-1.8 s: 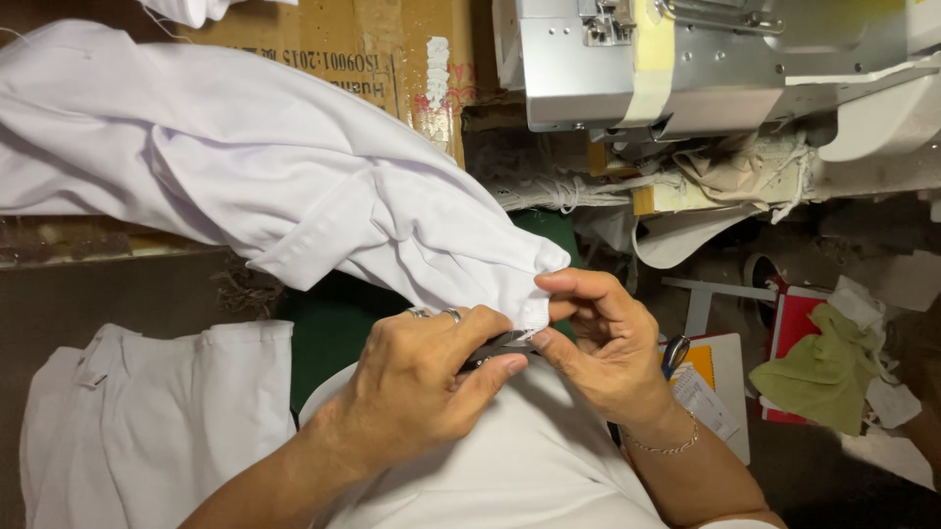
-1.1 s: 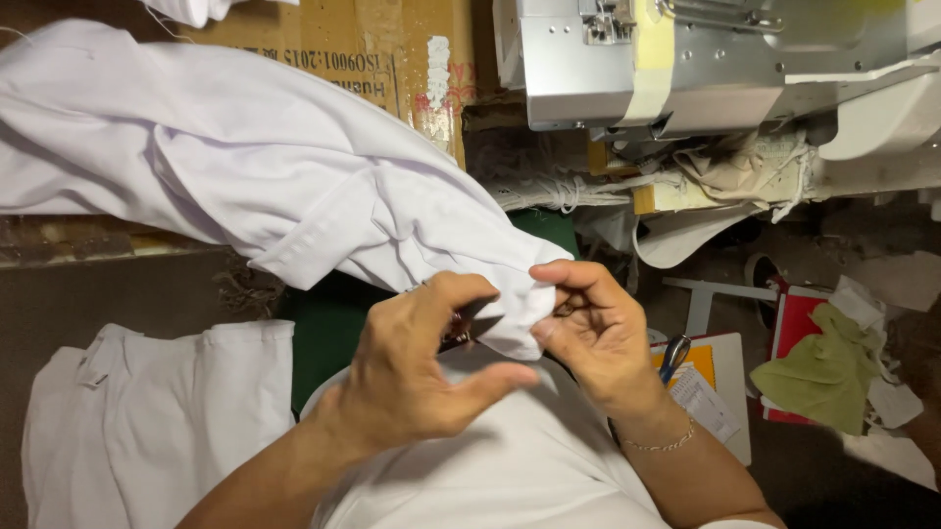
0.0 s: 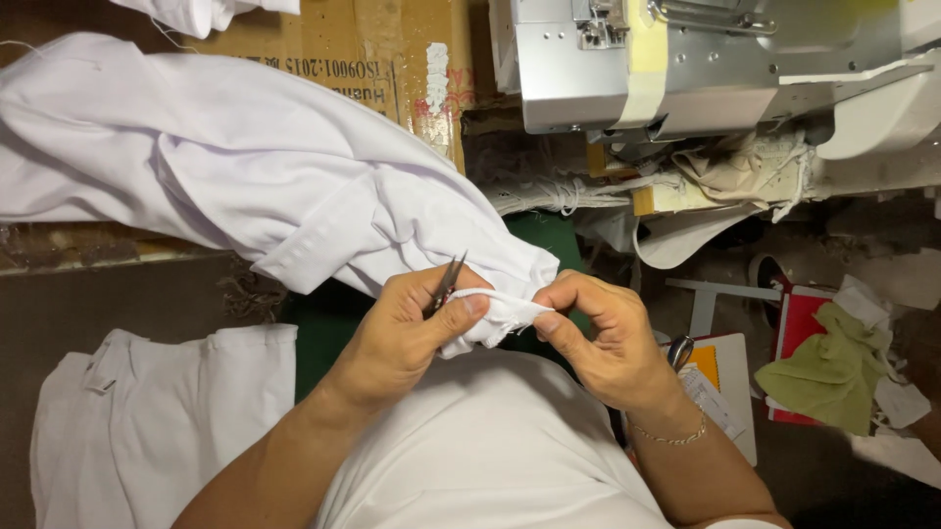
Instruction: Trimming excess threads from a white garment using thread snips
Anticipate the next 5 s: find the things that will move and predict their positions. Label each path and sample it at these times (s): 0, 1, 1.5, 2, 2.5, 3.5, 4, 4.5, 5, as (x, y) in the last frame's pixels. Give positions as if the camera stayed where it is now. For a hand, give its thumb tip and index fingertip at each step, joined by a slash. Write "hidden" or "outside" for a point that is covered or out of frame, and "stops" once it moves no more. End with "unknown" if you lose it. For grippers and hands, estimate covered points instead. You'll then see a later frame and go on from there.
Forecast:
metal thread snips: (444, 287) (449, 285) (415, 254) (449, 295) (457, 298) (450, 292) (374, 257) (413, 269) (415, 268)
loose white thread: hidden (558, 304) hidden hidden hidden (548, 317) (539, 308) (560, 325) (584, 331)
left hand: (487, 295)/(491, 311) (486, 285)/(496, 306) (445, 248)/(451, 265) (488, 294)/(496, 318) (491, 293)/(501, 317) (485, 293)/(492, 313) (408, 253)/(416, 269) (439, 275)/(458, 290) (448, 274)/(437, 304)
right hand: (535, 310)/(531, 321) (583, 299)/(569, 310) (583, 306)/(581, 315) (524, 312)/(528, 296) (519, 317)/(524, 313) (571, 314)/(564, 316) (573, 292)/(564, 300) (612, 317)/(611, 321) (680, 329)/(678, 331)

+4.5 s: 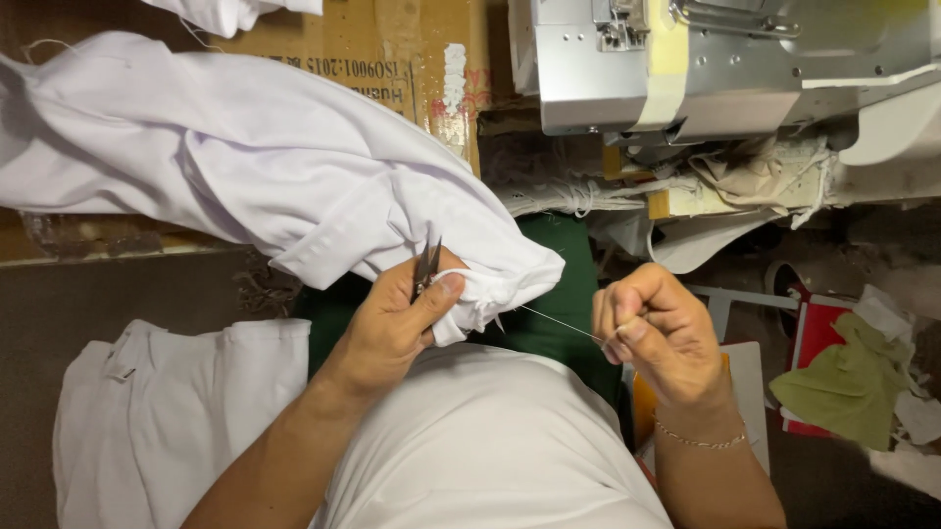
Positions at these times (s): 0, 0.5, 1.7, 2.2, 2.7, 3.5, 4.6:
metal thread snips: (425, 269) (427, 268) (451, 292) (414, 274) (504, 410) (518, 348) (505, 332)
loose white thread: (570, 328) (595, 333) hidden hidden hidden hidden hidden
left hand: (451, 276)/(469, 291) (460, 274)/(449, 304) (488, 296)/(486, 327) (460, 281)/(464, 296) (506, 353)/(537, 350) (528, 336)/(529, 311) (532, 340)/(502, 314)
right hand: (623, 320)/(622, 325) (692, 334)/(690, 336) (529, 324)/(522, 289) (564, 308)/(556, 315) (577, 279)/(560, 267) (546, 329)/(543, 266) (544, 323)/(547, 266)

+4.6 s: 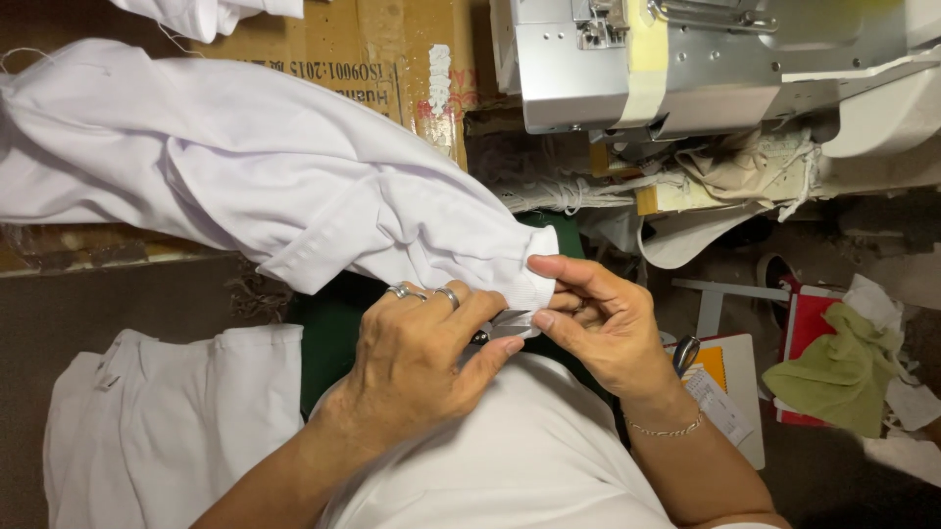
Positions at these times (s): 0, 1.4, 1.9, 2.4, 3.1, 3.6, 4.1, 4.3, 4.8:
left hand: (523, 337)/(493, 311) (515, 335)/(483, 324) (518, 342)/(485, 330) (517, 337)/(479, 329) (519, 341)/(477, 329) (511, 337)/(490, 319) (513, 337)/(493, 316) (513, 339)/(494, 315) (520, 350)/(485, 339)
right hand: (536, 320)/(538, 262) (535, 320)/(528, 264) (534, 320)/(526, 266) (527, 319)/(518, 267) (527, 319)/(519, 267) (530, 318)/(524, 264) (530, 318)/(525, 265) (530, 319)/(525, 265) (530, 324)/(521, 272)

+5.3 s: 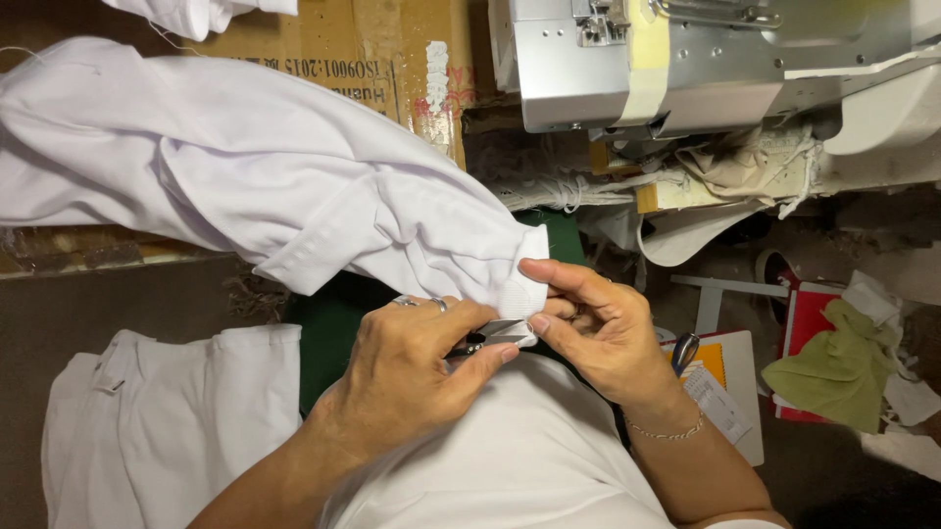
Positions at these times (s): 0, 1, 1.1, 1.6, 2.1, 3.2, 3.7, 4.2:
metal thread snips: (485, 336) (480, 340) (481, 340) (485, 330) (483, 334) (485, 328) (491, 324) (454, 292)
left hand: (513, 349)/(492, 325) (517, 348)/(494, 325) (515, 346)/(496, 325) (517, 339)/(489, 321) (516, 343)/(494, 318) (513, 337)/(489, 318) (521, 336)/(477, 343) (494, 306)/(474, 270)
right hand: (531, 321)/(527, 265) (531, 319)/(524, 264) (531, 316)/(525, 262) (529, 318)/(523, 263) (532, 317)/(526, 262) (530, 316)/(525, 262) (532, 314)/(526, 260) (535, 317)/(544, 240)

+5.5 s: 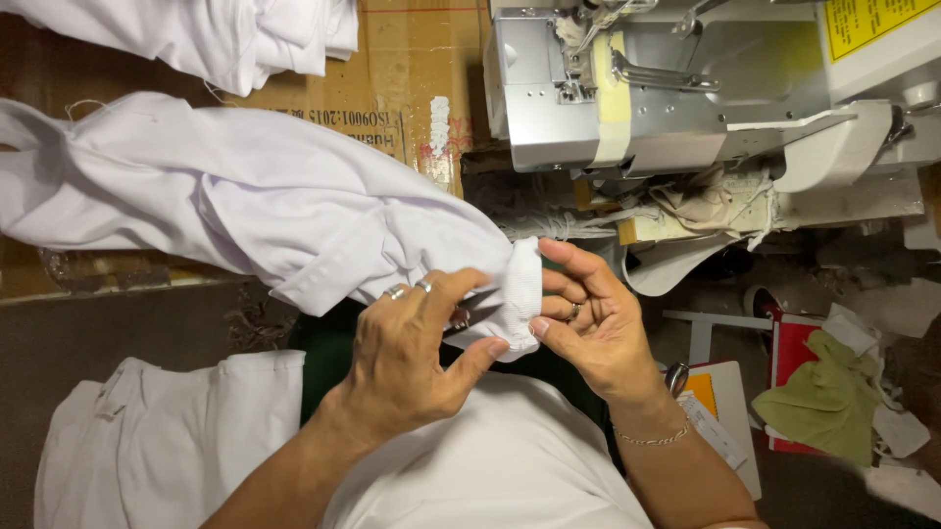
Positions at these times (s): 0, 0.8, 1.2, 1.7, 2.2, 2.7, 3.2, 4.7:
metal thread snips: (460, 313) (482, 311) (428, 297) (470, 299) (517, 328) (461, 307) (509, 330) (469, 328)
left hand: (504, 340)/(480, 282) (499, 317)/(488, 292) (463, 283)/(468, 255) (501, 297)/(494, 306) (484, 323)/(494, 314) (454, 313)/(467, 299) (473, 330)/(497, 309) (484, 324)/(492, 297)
right hand: (533, 325)/(545, 246) (521, 318)/(535, 242) (531, 317)/(544, 236) (528, 324)/(534, 249) (527, 324)/(542, 259) (527, 322)/(540, 260) (522, 333)/(529, 273) (529, 326)/(539, 265)

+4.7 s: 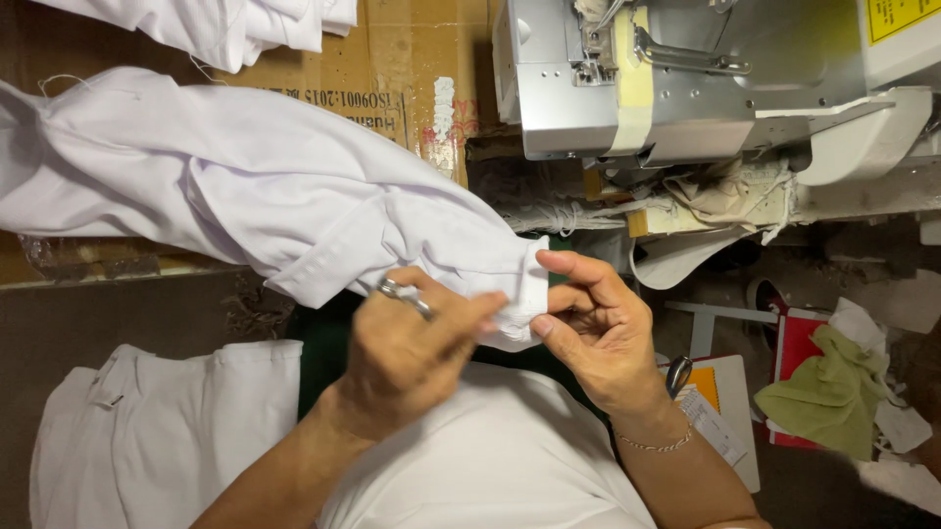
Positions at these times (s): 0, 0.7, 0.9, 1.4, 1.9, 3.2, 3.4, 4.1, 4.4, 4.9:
metal thread snips: (473, 326) (494, 324) (498, 323) (495, 321) (512, 304) (435, 285) (514, 250) (458, 254) (438, 236) (434, 242)
left hand: (489, 321)/(499, 294) (508, 333)/(496, 304) (510, 331)/(501, 298) (498, 324)/(499, 296) (522, 304)/(502, 306) (488, 295)/(521, 242) (512, 277)/(566, 243) (498, 260)/(486, 291) (479, 241)/(477, 273) (476, 252)/(472, 277)
right hand: (536, 322)/(547, 259) (541, 318)/(552, 244) (537, 324)/(554, 246) (533, 327)/(552, 251) (529, 326)/(548, 247) (535, 331)/(549, 249) (536, 327)/(561, 230) (545, 330)/(555, 248) (534, 350)/(544, 260) (535, 347)/(539, 275)

